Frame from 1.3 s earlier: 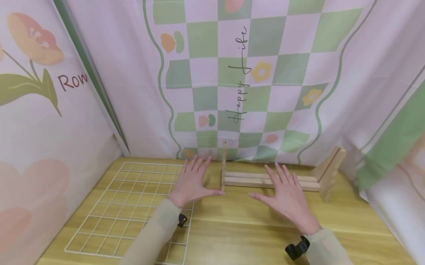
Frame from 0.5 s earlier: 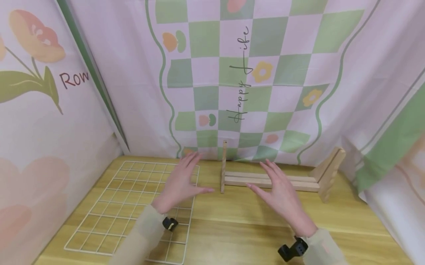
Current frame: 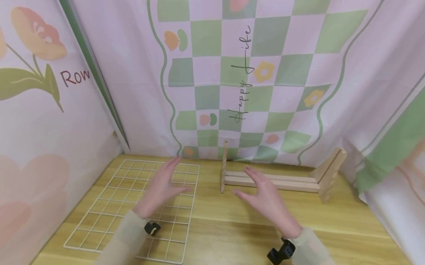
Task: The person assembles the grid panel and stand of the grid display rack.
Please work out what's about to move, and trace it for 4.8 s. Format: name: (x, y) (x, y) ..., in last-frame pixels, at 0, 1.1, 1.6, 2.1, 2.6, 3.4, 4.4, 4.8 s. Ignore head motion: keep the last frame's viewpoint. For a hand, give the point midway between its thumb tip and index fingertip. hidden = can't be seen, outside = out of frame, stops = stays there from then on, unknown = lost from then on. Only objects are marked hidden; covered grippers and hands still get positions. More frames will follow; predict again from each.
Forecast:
white wire grid panel: (142, 201) (142, 201) (142, 201) (142, 201) (142, 202) (148, 204) (158, 205) (157, 204)
left hand: (195, 173) (136, 174) (125, 179) (122, 185) (119, 190) (121, 190) (127, 191) (127, 191)
right hand: (248, 179) (220, 203) (210, 210) (200, 212) (197, 214) (210, 208) (220, 205) (219, 203)

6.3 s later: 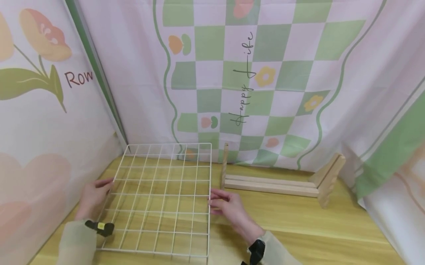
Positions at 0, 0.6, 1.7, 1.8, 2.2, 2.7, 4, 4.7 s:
white wire grid panel: (159, 194) (160, 184) (162, 169) (162, 169) (160, 168) (158, 169) (155, 173) (154, 174)
left hand: (122, 181) (120, 171) (116, 159) (116, 158) (114, 157) (110, 155) (136, 149) (136, 151)
right hand: (219, 196) (221, 189) (226, 183) (227, 183) (226, 185) (224, 186) (223, 189) (243, 189)

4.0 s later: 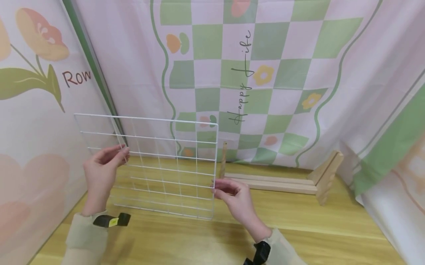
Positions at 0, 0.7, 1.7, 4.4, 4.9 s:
wooden rack stand: (270, 183) (270, 183) (270, 183) (264, 186) (259, 188)
right hand: (222, 187) (242, 187) (309, 183) (342, 165) (336, 167)

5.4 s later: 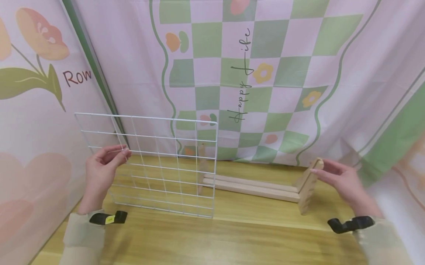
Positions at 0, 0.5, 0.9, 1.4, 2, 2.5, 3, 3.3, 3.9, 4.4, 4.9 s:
white wire grid panel: (155, 170) (154, 170) (154, 171) (154, 171) (163, 174) (174, 173) (186, 171) (191, 163) (199, 145) (205, 126) (210, 115)
wooden rack stand: (251, 187) (243, 189) (236, 191) (227, 192) (218, 193) (214, 196) (213, 198) (213, 198) (212, 199) (212, 202) (210, 204)
left hand: (135, 149) (136, 149) (135, 150) (135, 150) (143, 153) (153, 154) (165, 151) (170, 143) (179, 116) (186, 96) (193, 85)
right hand: (326, 165) (317, 166) (309, 166) (297, 167) (288, 167) (284, 170) (283, 172) (281, 176) (280, 182) (279, 185) (278, 188)

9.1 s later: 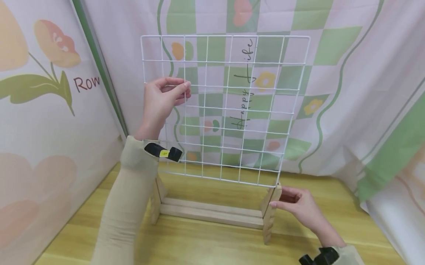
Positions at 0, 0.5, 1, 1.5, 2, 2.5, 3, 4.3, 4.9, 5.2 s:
white wire grid panel: (216, 118) (216, 117) (216, 121) (216, 125) (215, 131) (216, 137) (215, 142) (213, 147) (213, 153) (213, 157)
left hand: (197, 83) (197, 84) (195, 88) (194, 92) (194, 99) (196, 106) (195, 113) (193, 120) unknown
right hand: (280, 196) (280, 192) (280, 192) (280, 191) (280, 191) (279, 191) (280, 192) (288, 173) (298, 142) (296, 138)

